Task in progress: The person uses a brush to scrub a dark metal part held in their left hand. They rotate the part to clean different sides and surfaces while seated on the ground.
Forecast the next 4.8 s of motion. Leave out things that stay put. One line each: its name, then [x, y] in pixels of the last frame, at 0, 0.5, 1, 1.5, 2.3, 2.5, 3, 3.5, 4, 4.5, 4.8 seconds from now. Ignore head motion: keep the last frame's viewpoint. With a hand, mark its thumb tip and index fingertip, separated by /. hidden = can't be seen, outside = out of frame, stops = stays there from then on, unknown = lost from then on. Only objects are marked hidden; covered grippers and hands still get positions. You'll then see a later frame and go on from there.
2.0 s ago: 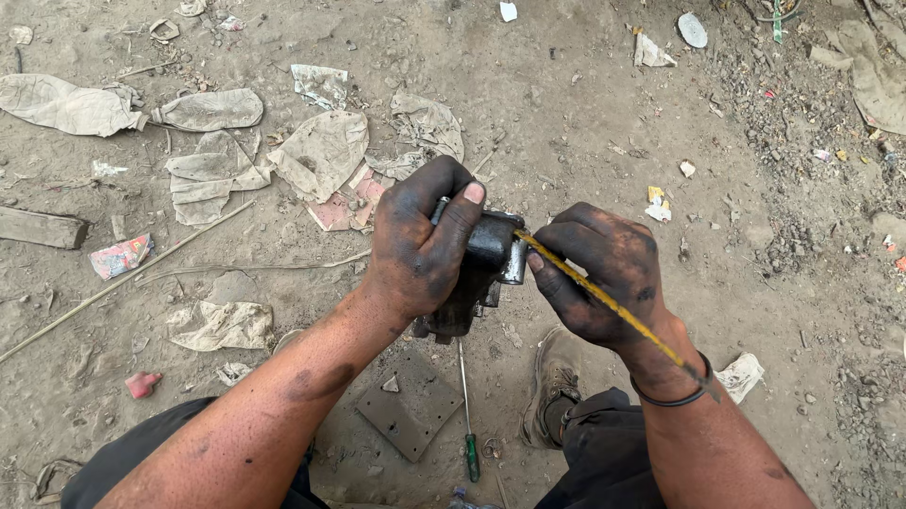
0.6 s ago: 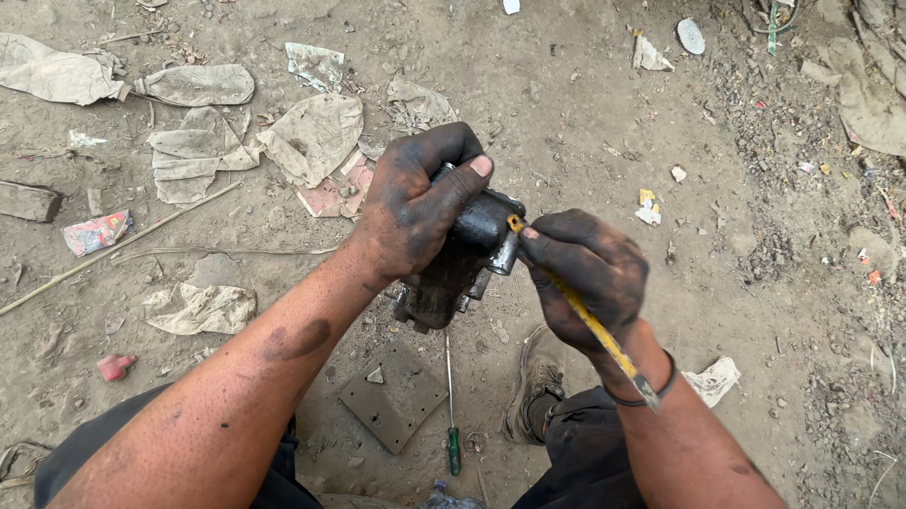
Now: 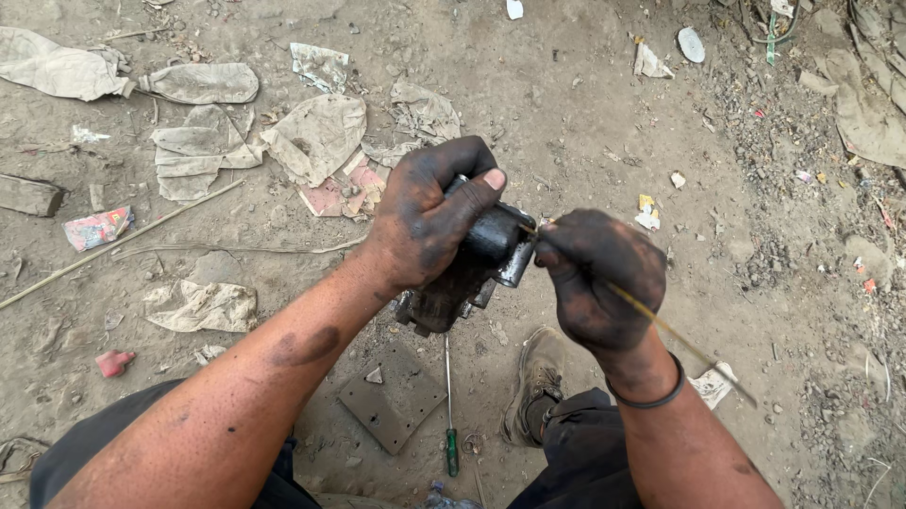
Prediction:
dark metal machine part: [460, 269] [456, 266] [456, 277] [450, 278] [452, 283] [454, 282] [454, 281] [450, 289] [452, 287] stops
yellow hacksaw blade: [634, 305] [623, 303] [616, 339] [613, 342] [613, 360] [556, 321] [601, 366] [603, 381] [603, 376] [585, 318] [638, 349]
left hand: [498, 179]/[483, 198] [491, 175]/[473, 195] [507, 185]/[489, 211] [508, 186]/[489, 209] [515, 197]/[497, 217] [512, 192]/[498, 211] [512, 194]/[497, 214] [516, 209]/[497, 226] [519, 204]/[497, 224] [517, 200]/[499, 219] [509, 194]/[496, 211]
right hand: [537, 245]/[545, 246] [536, 253]/[541, 246] [527, 278]/[532, 272] [521, 285]/[527, 277] [527, 289]/[532, 283] [514, 300]/[517, 294] [513, 303]/[516, 289] [518, 319]/[514, 303] [504, 319]/[506, 309] [529, 293]/[533, 291] [534, 296]/[534, 293]

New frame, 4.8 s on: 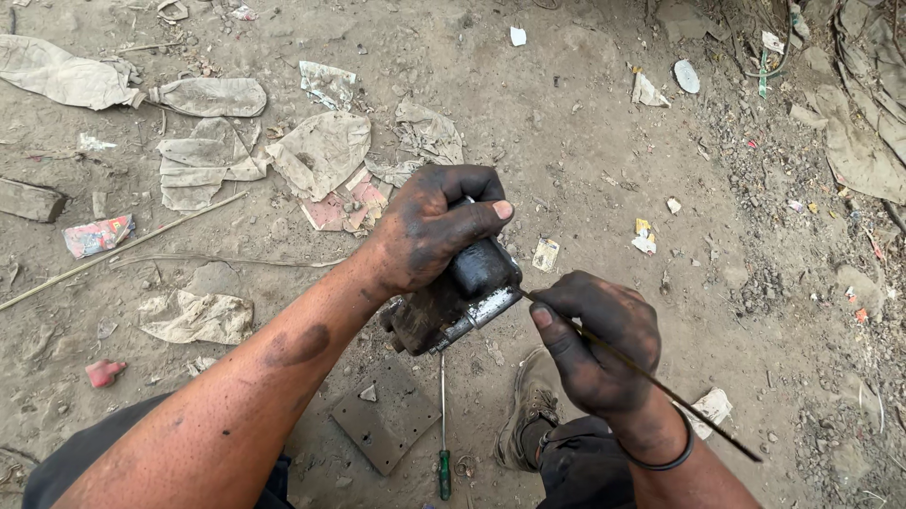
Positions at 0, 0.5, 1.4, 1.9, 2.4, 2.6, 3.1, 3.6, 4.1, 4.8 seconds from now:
dark metal machine part: [450, 297] [454, 299] [452, 300] [441, 280] [410, 240] [418, 251] [450, 267] [389, 279] stops
yellow hacksaw blade: [631, 368] [644, 367] [617, 385] [613, 357] [545, 286] [540, 276] [647, 245] [492, 285] [458, 294] [464, 293]
left hand: [505, 212]/[492, 228] [509, 218]/[494, 231] [514, 210]/[500, 226] [491, 181]/[479, 201] [380, 113]/[390, 159] [408, 138]/[398, 178] [414, 194]/[402, 200] [315, 207]/[316, 213] [307, 212]/[310, 217] [305, 214]/[314, 216]
right hand: [528, 314]/[529, 311] [530, 304]/[534, 310] [540, 297]/[545, 294] [513, 312]/[515, 301] [477, 277]/[474, 269] [474, 269]/[468, 268] [584, 220]/[577, 223] [448, 281]/[442, 281] [412, 290]/[395, 307] [417, 282]/[410, 301]

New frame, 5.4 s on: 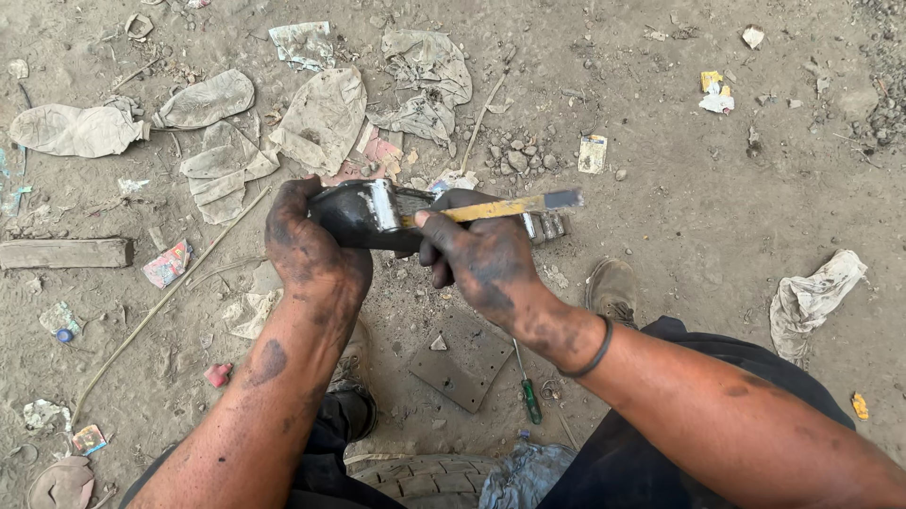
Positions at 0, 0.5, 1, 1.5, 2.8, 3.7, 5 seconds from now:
yellow hacksaw blade: [490, 211] [484, 182] [483, 212] [482, 205] [472, 219] hidden [488, 227]
right hand: [424, 217]/[425, 232] [425, 207]/[425, 236] [428, 216]/[424, 237] [422, 212]/[417, 230] [425, 215]/[413, 231] [417, 224]/[420, 212] [450, 242]/[431, 209]

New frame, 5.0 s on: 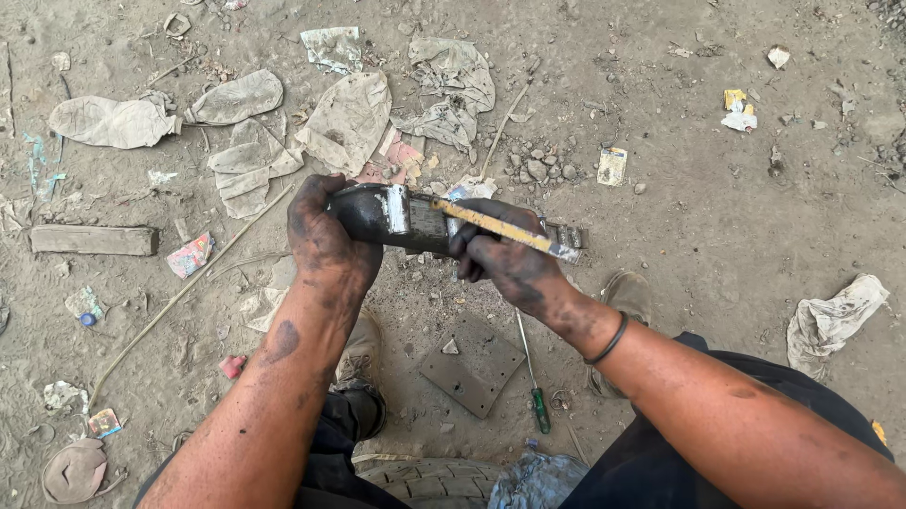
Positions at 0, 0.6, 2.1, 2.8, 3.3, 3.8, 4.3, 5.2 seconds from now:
dark metal machine part: [429, 223] [434, 223] [410, 220] [413, 218] [427, 230] [425, 229] [413, 221] [426, 229]
yellow hacksaw blade: [503, 229] [499, 234] [467, 241] [453, 280] [493, 213] [487, 212] [468, 197] [485, 209]
right hand: [465, 242]/[448, 210] [462, 211]/[460, 215] [436, 221]/[431, 216] [431, 250]/[424, 223] [450, 219]/[454, 222] [449, 216]/[445, 234] [433, 211]/[427, 239] [442, 216]/[440, 238]

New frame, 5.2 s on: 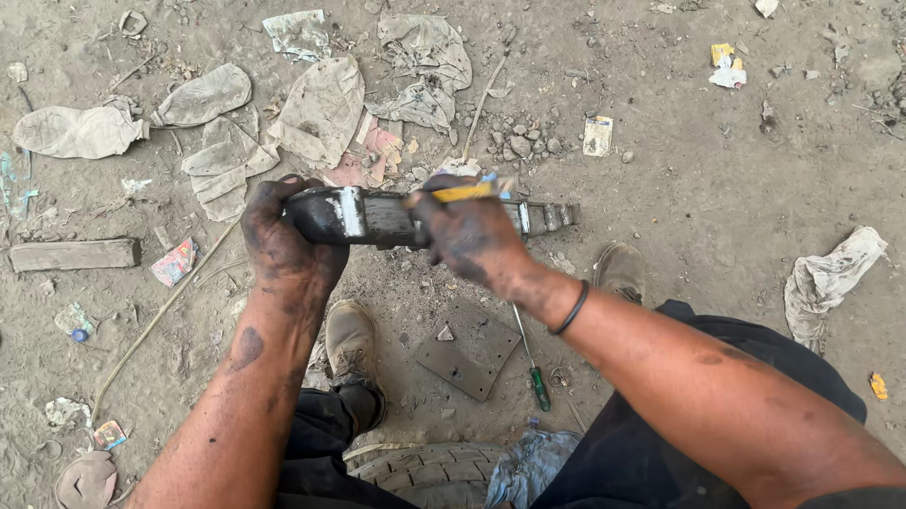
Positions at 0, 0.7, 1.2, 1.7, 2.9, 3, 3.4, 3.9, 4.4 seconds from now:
yellow hacksaw blade: [460, 194] [464, 199] [455, 187] [454, 193] [465, 198] [454, 198] [447, 196] [472, 208] [447, 219]
right hand: [414, 204]/[416, 227] [417, 208]/[412, 234] [417, 198]/[409, 208] [409, 200]/[405, 219] [412, 213]/[420, 228] [418, 206]/[415, 244] [404, 201]/[391, 215] [423, 206]/[417, 218] [405, 214]/[395, 228]

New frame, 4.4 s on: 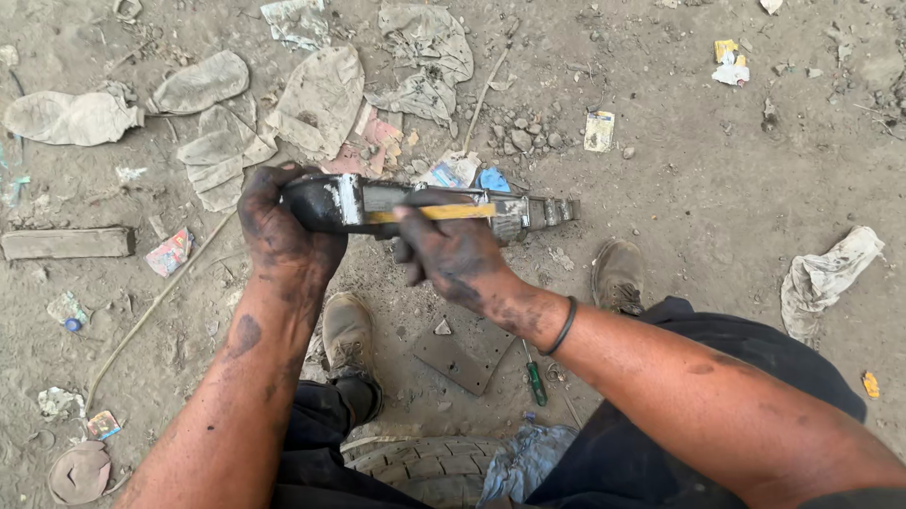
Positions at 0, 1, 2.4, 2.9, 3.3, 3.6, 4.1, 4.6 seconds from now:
dark metal machine part: [396, 205] [406, 207] [408, 206] [405, 200] [401, 196] [407, 205] [393, 207] [413, 193]
yellow hacksaw blade: [447, 212] [473, 209] [483, 192] [488, 182] [483, 184] [491, 168] [513, 170] [564, 163]
left hand: [285, 165]/[298, 168] [297, 164]/[303, 165] [300, 166]/[307, 166] [297, 164]/[304, 163] [294, 160]/[300, 161] [302, 160]/[313, 156] [303, 152]/[313, 168] [316, 138]/[335, 166]
right hand: [405, 206]/[395, 221] [426, 207]/[422, 231] [446, 195]/[439, 198] [453, 200]/[451, 208] [440, 222]/[438, 192] [438, 179]/[444, 185] [457, 163]/[460, 171] [502, 159]/[493, 182]

